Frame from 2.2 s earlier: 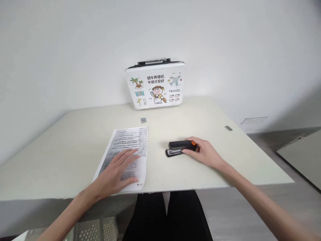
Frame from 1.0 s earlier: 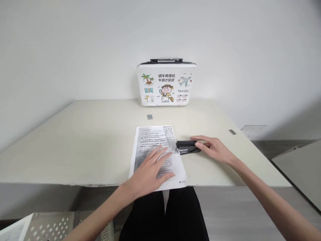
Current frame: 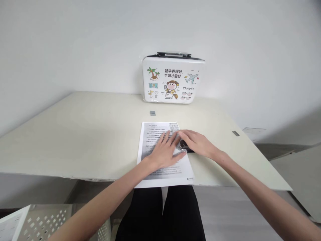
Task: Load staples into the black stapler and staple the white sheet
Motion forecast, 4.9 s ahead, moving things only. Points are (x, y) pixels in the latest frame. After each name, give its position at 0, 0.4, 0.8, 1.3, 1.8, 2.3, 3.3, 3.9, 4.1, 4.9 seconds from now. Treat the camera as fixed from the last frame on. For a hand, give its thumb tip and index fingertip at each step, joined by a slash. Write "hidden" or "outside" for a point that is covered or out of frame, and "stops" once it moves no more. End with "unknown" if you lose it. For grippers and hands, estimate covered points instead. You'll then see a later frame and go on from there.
black stapler: (188, 145) (186, 145) (184, 146) (182, 146) (180, 147) (181, 147) (206, 149) (217, 140) (218, 139) (174, 123)
white printed sheet: (162, 152) (163, 152) (164, 152) (164, 152) (164, 152) (164, 153) (147, 157) (193, 135) (203, 131) (206, 133)
left hand: (187, 154)/(183, 135) (186, 153)/(184, 136) (187, 152)/(183, 137) (186, 153)/(181, 137) (185, 153)/(180, 136) (185, 153)/(181, 137) (135, 173)/(142, 152) (189, 151)/(187, 134) (204, 146)/(198, 130) (153, 116)/(155, 120)
right hand: (180, 133)/(175, 136) (179, 134)/(174, 137) (178, 136)/(173, 136) (178, 136)/(173, 135) (177, 137)/(171, 133) (177, 136)/(171, 132) (209, 153)/(209, 150) (221, 146)/(221, 142) (222, 146)/(223, 140) (176, 125)/(178, 124)

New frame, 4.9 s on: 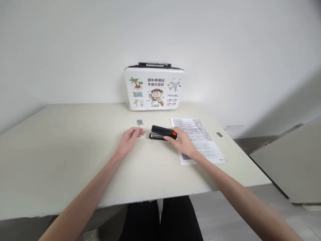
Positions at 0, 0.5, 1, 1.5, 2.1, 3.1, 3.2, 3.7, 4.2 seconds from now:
black stapler: (163, 133) (153, 135) (153, 135) (153, 136) (154, 136) (150, 135) (151, 133) (153, 132) (154, 135)
left hand: (140, 128)/(143, 131) (136, 128)/(138, 130) (134, 128)/(137, 130) (127, 127)/(130, 128) (130, 126)/(135, 129) (133, 131)/(134, 132) (132, 130)/(132, 131) (137, 135)/(143, 129) (132, 130)/(132, 130)
right hand: (165, 136)/(167, 133) (158, 133)/(156, 133) (163, 129)/(159, 134) (164, 130)/(160, 132) (157, 139)/(158, 134) (160, 138)/(154, 140) (161, 136)/(155, 137) (163, 136)/(157, 135) (161, 137)/(158, 135)

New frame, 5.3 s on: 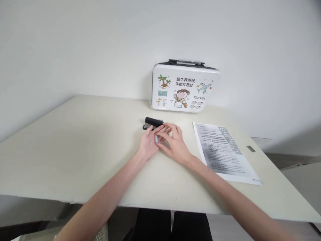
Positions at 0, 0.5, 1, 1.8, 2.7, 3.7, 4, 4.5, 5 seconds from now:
black stapler: (153, 124) (153, 124) (153, 124) (153, 124) (153, 124) (153, 124) (152, 126) (202, 153) (215, 170)
white printed sheet: (222, 150) (222, 150) (222, 150) (221, 145) (168, 172) (161, 178) (160, 181) (160, 179) (159, 174)
short silver staple strip: (156, 139) (216, 146) (262, 157) (252, 154) stops
left hand: (154, 125)/(165, 125) (157, 125)/(165, 127) (159, 124)/(160, 123) (159, 156)/(158, 156) (143, 169)/(143, 158) (140, 173)/(139, 159) (140, 174)/(138, 163) (139, 172)/(139, 161) (140, 170)/(141, 162)
right hand: (158, 143)/(156, 136) (218, 150)/(218, 144) (255, 154)/(256, 151) (241, 168)/(240, 152) (189, 205)/(183, 181) (164, 138)/(165, 126) (156, 129)/(156, 123) (210, 159)/(212, 151) (230, 174)/(222, 165)

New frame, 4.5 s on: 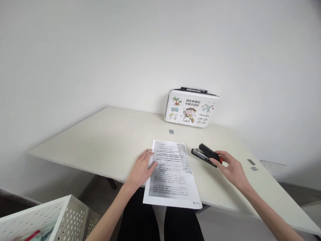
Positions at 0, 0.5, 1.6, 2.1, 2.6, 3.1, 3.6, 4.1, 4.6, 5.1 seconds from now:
black stapler: (207, 155) (217, 170) stops
white printed sheet: (171, 171) (170, 168) (169, 165) stops
silver staple strip: (171, 131) (171, 131) (171, 131) (171, 131) (171, 131) (172, 128) (170, 134) (167, 133) (167, 133) (175, 136)
small bunch of staple strips: (172, 133) (172, 133) (172, 133) (172, 133) (172, 133) (172, 133) (175, 135) (177, 136) stops
left hand: (156, 162)/(156, 155) (157, 159)/(157, 155) (204, 167)/(204, 160) (207, 165)/(203, 164) (194, 164)/(194, 156) (176, 131)/(175, 127) (176, 134)/(174, 132) (174, 136)/(171, 134) (173, 134)/(170, 134) (180, 136)/(179, 137)
right hand: (212, 159)/(215, 154) (229, 170)/(224, 167) (235, 164)/(224, 165) (235, 164)/(225, 166) (234, 165)/(223, 164) (231, 166)/(221, 164) (232, 165)/(222, 165) stops

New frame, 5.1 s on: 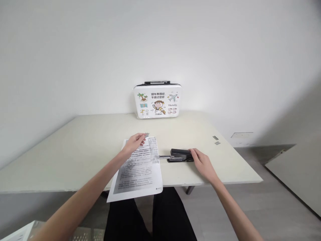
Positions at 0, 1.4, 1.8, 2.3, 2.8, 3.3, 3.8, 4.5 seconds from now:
white printed sheet: (137, 167) (137, 167) (137, 167) (137, 167) (137, 167) (137, 167) (139, 166) (153, 168)
silver staple strip: (145, 135) (162, 157) (163, 158) (163, 159) hidden hidden hidden hidden
left hand: (145, 135)/(147, 136) (165, 157)/(165, 157) (166, 159)/(166, 158) (162, 160)/(163, 159) (175, 166)/(170, 159) (175, 165)/(170, 154) (146, 210)/(148, 176) (164, 202)/(172, 189)
right hand: (191, 149)/(186, 153) (192, 150)/(188, 153) (192, 150)/(189, 155) (192, 151)/(188, 153) (191, 150)/(184, 151) (192, 150)/(184, 152) (187, 156)/(184, 155) (188, 156)/(185, 155)

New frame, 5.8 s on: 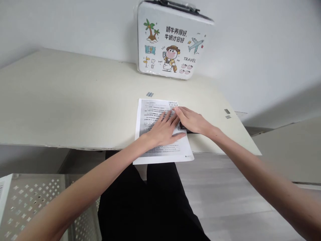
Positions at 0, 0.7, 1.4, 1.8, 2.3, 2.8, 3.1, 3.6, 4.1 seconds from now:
black stapler: (189, 127) (187, 128) (189, 129) (188, 129) (185, 131) (197, 125) (187, 126) (190, 126) (191, 125)
white printed sheet: (161, 129) (162, 129) (162, 129) (163, 130) (163, 129) (160, 130) (158, 131) (150, 132) (146, 134)
right hand: (175, 108)/(171, 112) (175, 109)/(171, 112) (176, 108)/(172, 111) (175, 110)/(171, 113) (174, 115)/(170, 113) (170, 115)/(168, 112) (185, 110)/(176, 113) (196, 124)/(191, 124) (194, 127)/(192, 123)

